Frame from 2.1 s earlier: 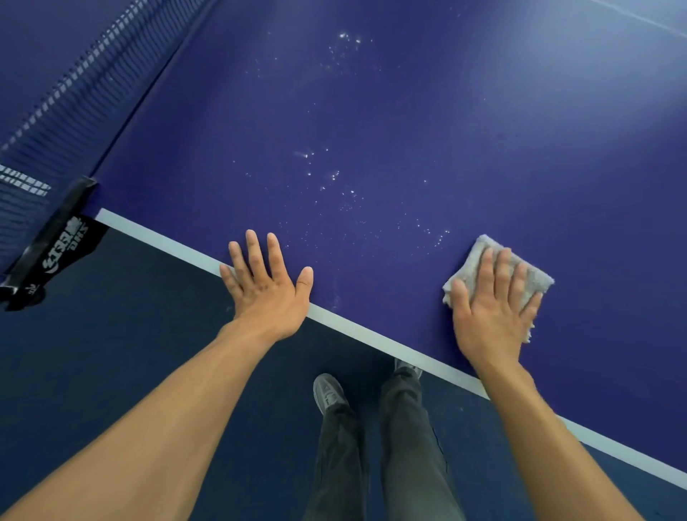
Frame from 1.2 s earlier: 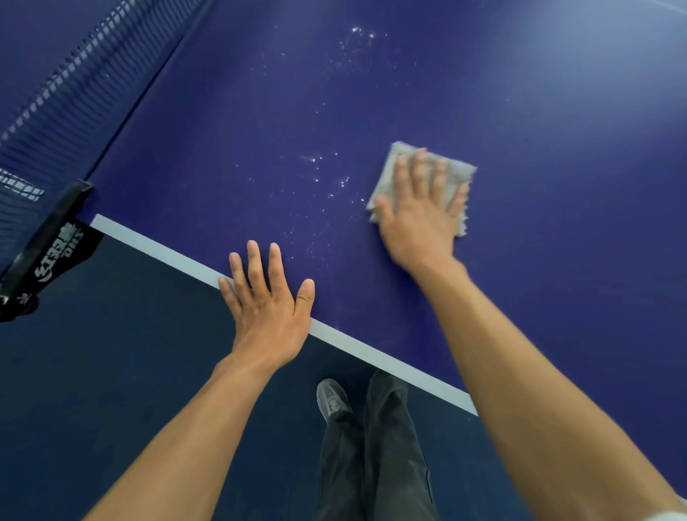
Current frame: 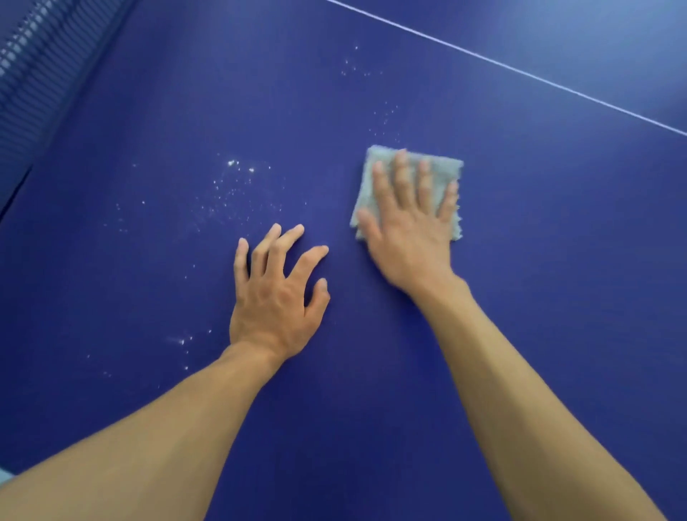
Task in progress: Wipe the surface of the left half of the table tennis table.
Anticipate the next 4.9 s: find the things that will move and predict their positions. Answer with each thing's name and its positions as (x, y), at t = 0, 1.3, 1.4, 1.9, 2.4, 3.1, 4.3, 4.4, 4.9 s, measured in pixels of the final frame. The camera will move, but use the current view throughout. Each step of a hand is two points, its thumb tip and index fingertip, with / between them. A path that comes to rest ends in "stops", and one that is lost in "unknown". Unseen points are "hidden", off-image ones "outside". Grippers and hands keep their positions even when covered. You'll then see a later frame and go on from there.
folded gray cleaning cloth: (409, 196) (303, 111) (357, 124) (360, 222) (333, 285) (274, 503) (203, 425) (262, 354) (180, 389)
left hand: (318, 280)/(313, 252) (318, 281)/(315, 250) (319, 282)/(316, 250) (318, 283)/(313, 254) (281, 289)/(288, 249) (8, 451)/(16, 408) (20, 422)/(5, 379) (23, 422)/(6, 378) (13, 422)/(9, 377)
right hand: (370, 210)/(386, 165) (271, 141)/(270, 102) (322, 151)/(323, 111) (340, 257)/(322, 217) (302, 315)/(293, 269) outside/(247, 463) (183, 459)/(177, 403) (227, 369)/(247, 312) (161, 429)/(146, 387)

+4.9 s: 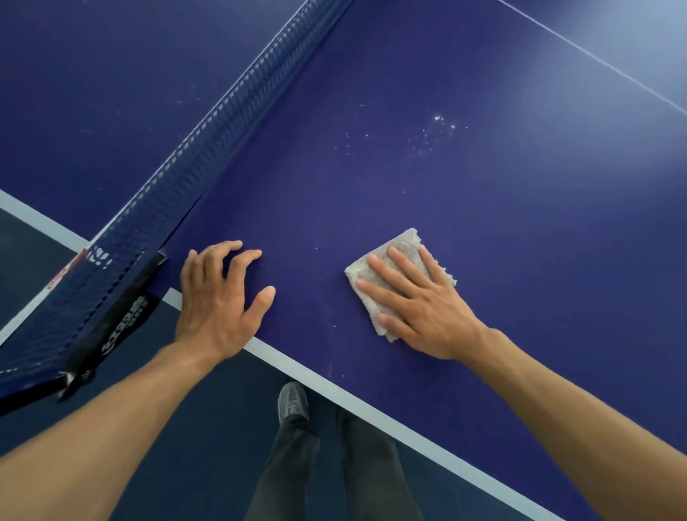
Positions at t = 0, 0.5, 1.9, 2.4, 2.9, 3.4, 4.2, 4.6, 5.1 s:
folded gray cleaning cloth: (399, 283) (425, 233) (475, 69) (375, 42) (391, 5) (476, 77) (354, 65) (446, 144) (284, 158)
left hand: (266, 286)/(249, 254) (356, 196)/(347, 171) (375, 154)/(375, 134) (374, 155)/(375, 138) (372, 155)/(377, 139) (379, 156)/(376, 139) (247, 236)/(250, 213) stops
right hand: (381, 312)/(363, 280) (407, 261)/(392, 224) (459, 83)/(447, 62) (362, 62)/(348, 36) (363, 14)/outside (447, 66)/(468, 48) (317, 68)/(326, 45) (416, 147)/(432, 117) (250, 175)/(253, 145)

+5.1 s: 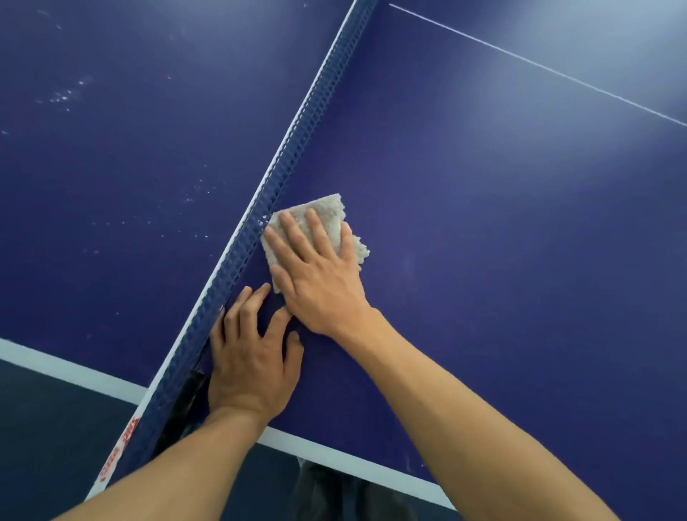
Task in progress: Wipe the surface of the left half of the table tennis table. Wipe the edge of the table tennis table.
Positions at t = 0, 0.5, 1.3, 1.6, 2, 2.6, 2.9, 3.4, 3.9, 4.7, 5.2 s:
folded gray cleaning cloth: (313, 241) (400, 220) (383, 272) (335, 343) (476, 462) (396, 398) (508, 459) (287, 409) (346, 340) outside hidden
left hand: (290, 334)/(281, 306) (290, 332)/(284, 300) (287, 332)/(281, 308) (248, 397)/(240, 364) (258, 404)/(232, 353) (252, 434)/(220, 382) (251, 440)/(220, 385) (219, 470)/(187, 408) (216, 514)/(178, 450) outside unknown
right hand: (282, 267)/(276, 232) (366, 222)/(382, 190) (349, 274)/(369, 237) (306, 362)/(303, 317) (439, 443)/(475, 414) (360, 402)/(378, 357) (471, 436)/(504, 405) (254, 445)/(253, 394) (299, 351)/(319, 305) outside unknown

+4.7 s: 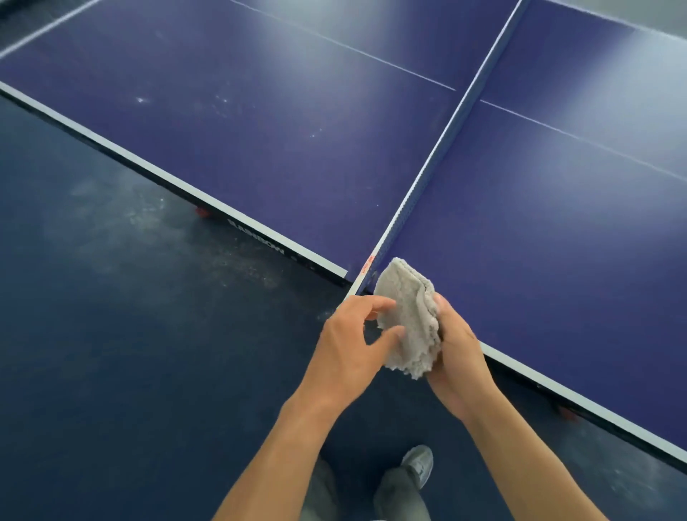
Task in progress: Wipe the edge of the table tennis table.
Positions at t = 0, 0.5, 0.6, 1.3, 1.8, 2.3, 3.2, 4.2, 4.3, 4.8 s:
folded gray cleaning cloth: (409, 317) (209, 269) (208, 266) (330, 239) (330, 243) (325, 223) (358, 236) (343, 153) (342, 167) (364, 153)
left hand: (402, 331)/(398, 305) (210, 263)/(183, 226) (208, 248)/(183, 220) (268, 214)/(277, 205) (272, 191)/(281, 180) (273, 191)/(282, 178) (273, 192)/(282, 180) (274, 192)/(283, 180) (273, 192)/(282, 180) (322, 152)/(330, 142)
right hand: (429, 294)/(399, 291) (225, 254)/(215, 244) (231, 241)/(232, 230) (334, 232)/(364, 233) (314, 232)/(343, 241) (311, 214)/(340, 217) (355, 215)/(381, 230) (322, 150)/(344, 145) (320, 167)/(341, 159) (345, 149)/(366, 143)

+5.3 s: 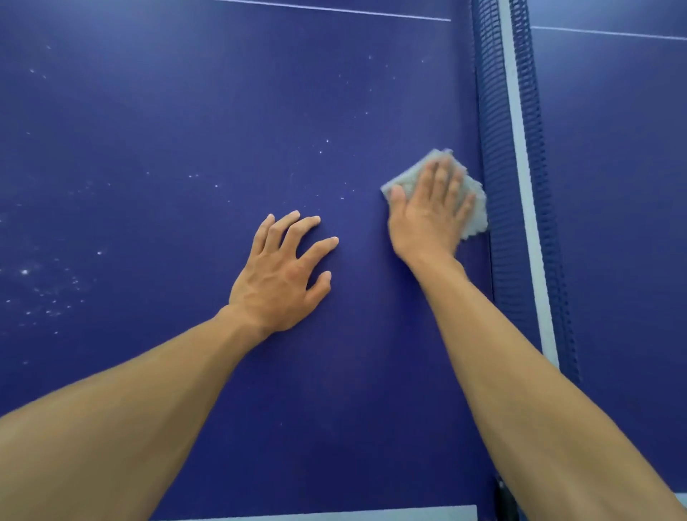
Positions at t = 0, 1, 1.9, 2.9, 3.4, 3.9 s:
folded gray cleaning cloth: (437, 198) (423, 93) (392, 26) (344, 157) (274, 312) (229, 300)
left hand: (324, 271)/(326, 239) (323, 270)/(330, 241) (321, 272)/(328, 242) (305, 288)/(308, 260) (124, 407)/(123, 372) (115, 421)/(120, 380)
right hand: (401, 189)/(440, 162) (390, 103)/(408, 72) (364, 23)/(390, 1) (320, 167)/(326, 129) (253, 343)/(250, 298) (199, 325)/(210, 277)

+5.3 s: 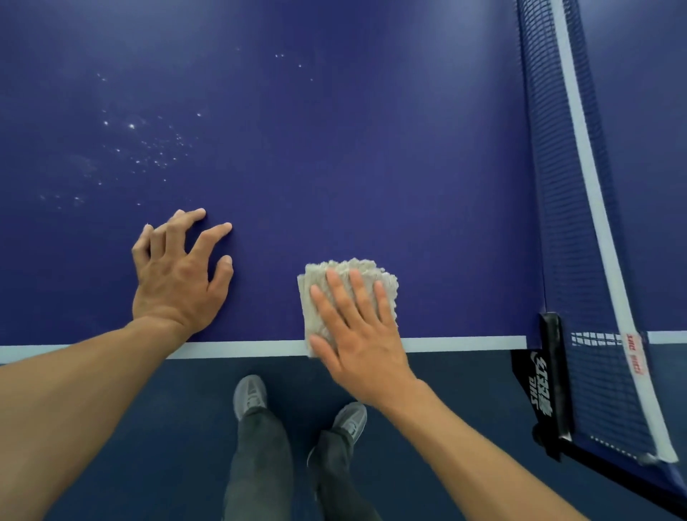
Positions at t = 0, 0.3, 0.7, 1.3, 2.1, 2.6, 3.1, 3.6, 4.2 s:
folded gray cleaning cloth: (348, 305) (473, 225) (301, 309) (218, 294) (301, 203) (219, 133) (211, 49) outside outside
left hand: (223, 255)/(219, 226) (223, 256)/(219, 227) (219, 255)/(219, 227) (129, 273)/(139, 238) (114, 217)/(120, 192) (112, 216)/(125, 193) (116, 217)/(125, 193) (119, 222)/(127, 195) (113, 212)/(129, 198)
right hand: (316, 336)/(320, 288) (444, 223)/(474, 199) (270, 339)/(273, 291) (183, 329)/(190, 280) (270, 214)/(297, 179) (191, 162)/(199, 119) (187, 73)/(193, 34) outside outside

